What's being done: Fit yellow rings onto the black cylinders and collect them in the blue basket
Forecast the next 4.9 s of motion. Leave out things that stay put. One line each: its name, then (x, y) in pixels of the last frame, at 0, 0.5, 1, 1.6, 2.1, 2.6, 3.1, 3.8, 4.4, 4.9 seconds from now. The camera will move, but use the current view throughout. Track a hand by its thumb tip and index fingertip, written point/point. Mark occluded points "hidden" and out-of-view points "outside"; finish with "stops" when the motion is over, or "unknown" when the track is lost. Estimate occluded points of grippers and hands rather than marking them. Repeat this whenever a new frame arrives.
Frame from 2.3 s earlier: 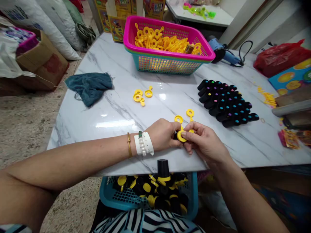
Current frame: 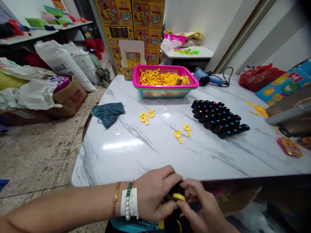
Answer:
yellow ring with tab: (143, 116) (149, 119) (185, 150) (202, 177) (219, 146) (214, 144) (214, 145) (215, 145) (213, 147) (212, 147)
black cylinder: hidden hidden hidden (212, 113) (211, 143) (208, 145) (210, 145) (214, 146) (208, 146) (206, 147)
left hand: (176, 209)/(187, 189) (152, 128)/(155, 125) (179, 145)/(183, 148) (212, 124)/(211, 123) (208, 152)/(211, 140) (213, 154)/(209, 148) (212, 153)/(211, 152) (212, 143)/(217, 152) (221, 154)/(217, 149) (213, 154)/(208, 151)
right hand: (181, 199)/(180, 188) (211, 167)/(209, 165) (181, 154)/(179, 143) (202, 180)/(194, 167) (218, 148)/(213, 138) (212, 143)/(213, 148) (214, 145)/(216, 146) (215, 145)/(216, 146) (214, 144)/(214, 147) (214, 148)/(218, 147)

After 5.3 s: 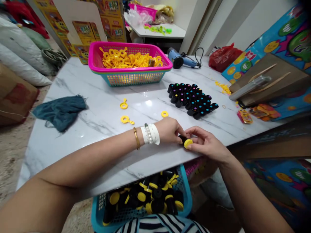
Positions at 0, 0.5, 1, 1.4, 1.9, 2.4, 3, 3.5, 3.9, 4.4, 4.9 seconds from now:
yellow ring with tab: (188, 144) (131, 186) hidden hidden hidden hidden hidden hidden hidden hidden hidden
black cylinder: (184, 140) (131, 175) hidden hidden hidden hidden hidden hidden hidden hidden hidden
yellow ring with tab: hidden hidden (175, 138) (198, 141) (201, 136) (197, 133) (181, 136) (181, 134) (181, 134) (180, 135) (181, 138)
black cylinder: hidden hidden hidden hidden (193, 108) (178, 132) (176, 136) (176, 136) (180, 137) (175, 136) (176, 139)
left hand: (182, 142)/(184, 139) (161, 138)/(162, 127) (180, 143)/(175, 136) (199, 135)/(193, 139) (194, 114)/(192, 108) (179, 138)/(178, 126) (183, 145)/(179, 138) (183, 142)/(178, 140) (185, 136)/(181, 138) (182, 142)/(183, 136) (181, 147)/(177, 141)
right hand: (186, 146)/(185, 138) (159, 183)/(154, 167) (140, 213)/(133, 208) (193, 137)/(190, 130) (201, 133)/(199, 133) (198, 133)/(195, 127) (181, 133)/(184, 134) (182, 132)/(186, 134) (181, 132)/(185, 134) (188, 132)/(184, 131) (179, 143)/(178, 132)

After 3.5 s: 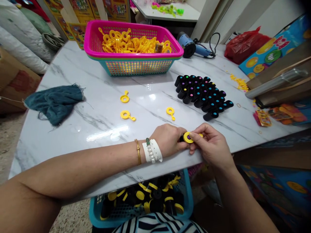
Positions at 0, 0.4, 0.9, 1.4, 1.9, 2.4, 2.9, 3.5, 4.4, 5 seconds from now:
yellow ring with tab: (189, 137) (189, 137) (188, 139) (188, 141) (173, 198) hidden hidden hidden hidden hidden
black cylinder: (183, 138) (187, 141) (182, 139) (182, 142) (168, 202) hidden hidden hidden hidden hidden
yellow ring with tab: (170, 111) (170, 111) (170, 111) (170, 111) (169, 115) (222, 124) (205, 133) (193, 128) stops
black cylinder: hidden hidden hidden hidden (209, 116) (209, 116) (189, 127) (188, 128) (193, 131) (190, 131)
left hand: (190, 145)/(184, 143) (194, 140)/(188, 140) (189, 146)/(190, 139) (187, 151)/(183, 144) (169, 117)/(171, 115) (210, 125)/(203, 113) (190, 133)/(187, 128) (191, 134)/(188, 131) (199, 124)/(193, 129) (194, 134)/(193, 131)
right hand: (190, 134)/(195, 137) (189, 134)/(193, 137) (197, 136)/(192, 133) (185, 148)/(185, 133) (178, 191)/(180, 169) (222, 122)/(219, 119) (206, 132)/(200, 129) (195, 125)/(197, 127) (196, 125)/(200, 128) (200, 128)/(200, 126)

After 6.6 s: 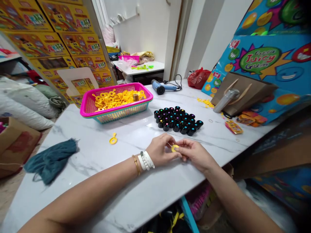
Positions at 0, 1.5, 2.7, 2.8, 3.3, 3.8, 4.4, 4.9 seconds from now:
yellow ring with tab: (175, 148) (159, 152) (158, 154) (157, 150) (159, 176) hidden hidden hidden
black cylinder: hidden (157, 154) (155, 157) (155, 153) (153, 176) hidden hidden hidden
yellow ring with tab: (113, 140) (113, 140) (113, 140) (113, 140) (113, 140) (129, 138) (169, 141) (169, 150)
black cylinder: hidden hidden hidden hidden hidden hidden (159, 124) (155, 157)
left hand: (180, 154)/(174, 144) (163, 158)/(160, 155) (162, 157)/(162, 154) (162, 157)/(162, 155) (154, 183)/(158, 175) (130, 143)/(132, 142) (166, 127)/(157, 124) (155, 162)/(155, 155)
right hand: (175, 149)/(175, 147) (157, 149)/(161, 147) (158, 152)/(160, 148) (155, 153)/(159, 146) (158, 180)/(156, 172) outside (172, 138)/(173, 140) (168, 149)/(169, 147)

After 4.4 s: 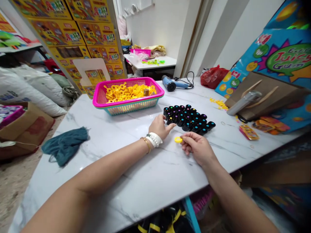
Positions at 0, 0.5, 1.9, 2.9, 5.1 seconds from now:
yellow ring with tab: (178, 139) (178, 149) (161, 161) (164, 162) hidden
black cylinder: (169, 121) (162, 153) (161, 162) (161, 162) hidden
blue plastic basket: (163, 219) (163, 219) (163, 219) (163, 219) outside
left hand: (175, 125)/(166, 121) (162, 158)/(162, 152) (165, 155)/(162, 162) (169, 166)/(164, 159) outside
right hand: (181, 137)/(182, 139) (177, 148)/(177, 145) (161, 151)/(167, 156) (159, 164)/(166, 158) (170, 198)/(173, 194)

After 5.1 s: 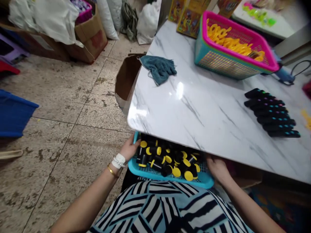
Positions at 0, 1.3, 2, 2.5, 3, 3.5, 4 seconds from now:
blue plastic basket: (169, 163) hidden (226, 162) stops
left hand: (144, 140)/(142, 134) (245, 93)/(237, 94) (226, 137)/(246, 122) (223, 141)/(245, 126) (219, 152)/(242, 140) (226, 157)/(249, 143) (233, 160)/(244, 143)
right hand: (205, 151)/(202, 151) (272, 151)/(266, 149) unknown

